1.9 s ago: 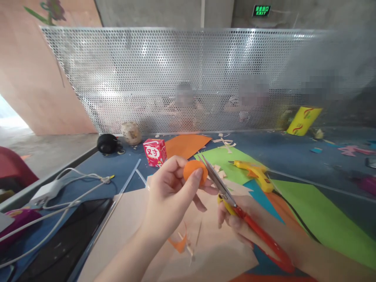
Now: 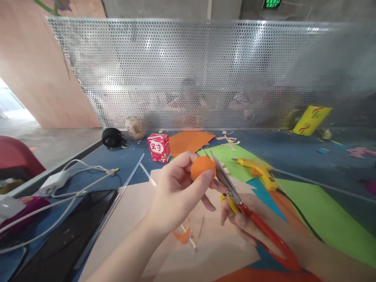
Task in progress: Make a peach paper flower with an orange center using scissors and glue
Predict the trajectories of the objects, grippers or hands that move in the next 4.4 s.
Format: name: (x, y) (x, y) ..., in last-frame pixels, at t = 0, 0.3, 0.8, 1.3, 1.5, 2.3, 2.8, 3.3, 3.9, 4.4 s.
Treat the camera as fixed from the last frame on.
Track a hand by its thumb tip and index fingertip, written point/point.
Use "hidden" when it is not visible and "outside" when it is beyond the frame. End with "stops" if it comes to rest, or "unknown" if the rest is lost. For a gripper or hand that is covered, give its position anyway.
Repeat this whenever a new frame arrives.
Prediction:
round orange paper cutout: (203, 168) (203, 168) (200, 171) (200, 170) (199, 172) (196, 172) (194, 171) stops
left hand: (215, 168)/(212, 172) (215, 170)/(209, 175) (214, 172)/(207, 178) (208, 166)/(208, 179) (209, 167)/(210, 179) (207, 167)/(209, 179) (204, 166)/(207, 180) (201, 166)/(205, 181) (198, 163)/(202, 176) (200, 166)/(204, 178)
right hand: (232, 214)/(228, 223) (229, 213)/(231, 226) (228, 214)/(232, 228) (229, 216)/(235, 227) (228, 220)/(234, 226) (228, 220)/(236, 230) (233, 217)/(232, 228) (230, 221)/(233, 230) (233, 217)/(231, 230) (231, 216)/(234, 231)

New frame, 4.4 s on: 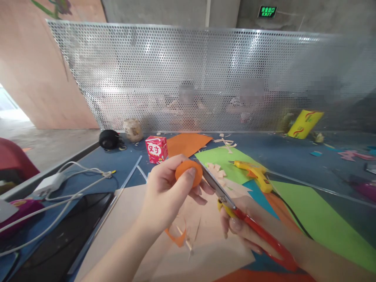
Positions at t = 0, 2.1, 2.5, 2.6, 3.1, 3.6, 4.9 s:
scissors with red and yellow handles: (232, 206) (230, 174) (232, 172) (237, 169) (243, 174) (237, 198) (240, 196)
round orange paper cutout: (189, 172) (218, 188) (218, 186) (218, 177) (204, 153) (206, 161) (207, 158)
curved orange paper scrap: (179, 240) (162, 203) hidden hidden hidden hidden hidden
left hand: (196, 169)/(199, 181) (172, 201)/(169, 211) (219, 135)/(214, 136) (222, 143)/(217, 147) (211, 158)/(202, 160) (214, 167)/(217, 167) (212, 165)/(213, 165)
right hand: (225, 217)/(229, 233) (220, 186)/(222, 180) (216, 184)/(219, 179) (218, 173)/(222, 171) (230, 179)/(229, 188) (224, 188)/(222, 205) (222, 207)/(224, 206)

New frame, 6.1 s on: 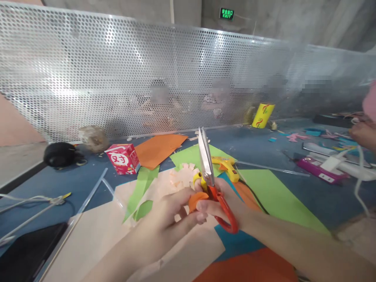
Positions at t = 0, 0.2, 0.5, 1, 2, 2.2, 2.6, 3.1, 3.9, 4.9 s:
scissors with red and yellow handles: (211, 185) (210, 184) (208, 182) (216, 172) (235, 170) (236, 170) (235, 166) (235, 164) (229, 164) hidden
round orange paper cutout: (198, 201) (195, 200) (196, 196) (192, 187) (195, 192) (196, 192) (196, 192) (197, 192) (191, 192) (172, 170)
left hand: (205, 211)/(206, 214) (197, 210)/(205, 215) (193, 199)/(201, 212) (195, 193)/(194, 204) (198, 200)/(208, 204) (199, 201)/(209, 207) (196, 198)/(202, 204) (198, 198)/(200, 202) (191, 193)/(195, 200) (171, 171)/(171, 170)
right hand: (191, 215)/(205, 199) (190, 215)/(202, 197) (190, 211)/(199, 193) (191, 191)/(198, 178) (198, 189)/(210, 181) (198, 189)/(211, 181) (200, 190)/(210, 183) (199, 188)/(212, 180) (198, 193)/(207, 184) unknown

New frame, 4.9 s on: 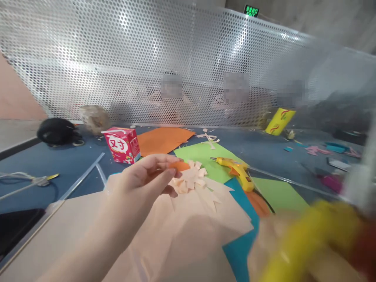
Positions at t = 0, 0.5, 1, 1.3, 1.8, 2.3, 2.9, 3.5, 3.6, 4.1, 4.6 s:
scissors with red and yellow handles: hidden hidden (241, 175) (218, 195) (216, 210) (218, 200) (215, 210) (217, 213) (217, 213) (215, 216) hidden
round orange paper cutout: (179, 166) (171, 167) (170, 164) (178, 163) (181, 169) (187, 163) (177, 146) (180, 160) (179, 161) (177, 162) (174, 167)
left hand: (178, 167)/(178, 166) (177, 166)/(176, 160) (179, 166)/(172, 155) (176, 163)/(171, 166) (176, 165)/(173, 174) (178, 165)/(181, 166) (175, 159)/(176, 181) (180, 176)/(192, 196) (179, 176)/(190, 197) (175, 182)/(169, 208) (167, 162)/(172, 173)

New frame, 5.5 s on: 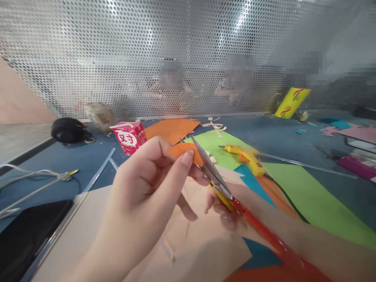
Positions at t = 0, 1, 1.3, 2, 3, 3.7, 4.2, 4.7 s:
round orange paper cutout: (187, 152) (187, 152) (186, 151) (187, 152) (189, 155) (192, 160) (192, 160) (196, 164)
left hand: (195, 155)/(195, 161) (196, 154)/(196, 150) (195, 155)/(194, 150) (194, 155)/(196, 154) (196, 159)/(195, 171) (198, 161)/(193, 177) (200, 161)/(191, 179) (203, 168)/(201, 187)

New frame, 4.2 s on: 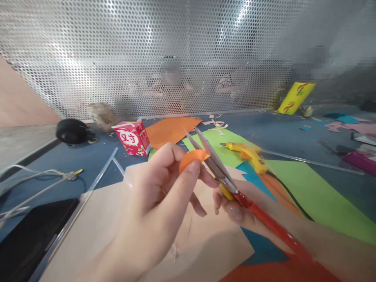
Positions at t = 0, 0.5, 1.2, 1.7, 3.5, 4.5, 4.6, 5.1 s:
scissors with red and yellow handles: (236, 193) (235, 195) (236, 181) (234, 173) (230, 189) (234, 195) stops
round orange paper cutout: (193, 158) (197, 162) (199, 159) (187, 140) (185, 143) (187, 146) stops
left hand: (201, 159)/(192, 177) (204, 166)/(202, 184) (208, 162)/(207, 176) (183, 144)/(185, 145) (191, 150)/(176, 137) (194, 154)/(179, 135) (194, 154)/(178, 137) (194, 153)/(180, 141)
right hand: (215, 217)/(233, 213) (213, 214)/(233, 215) (219, 188)/(225, 201) (215, 186)/(216, 186) (209, 188)/(209, 202) (211, 212)/(219, 216) (210, 207)/(220, 216) (211, 217)/(223, 215)

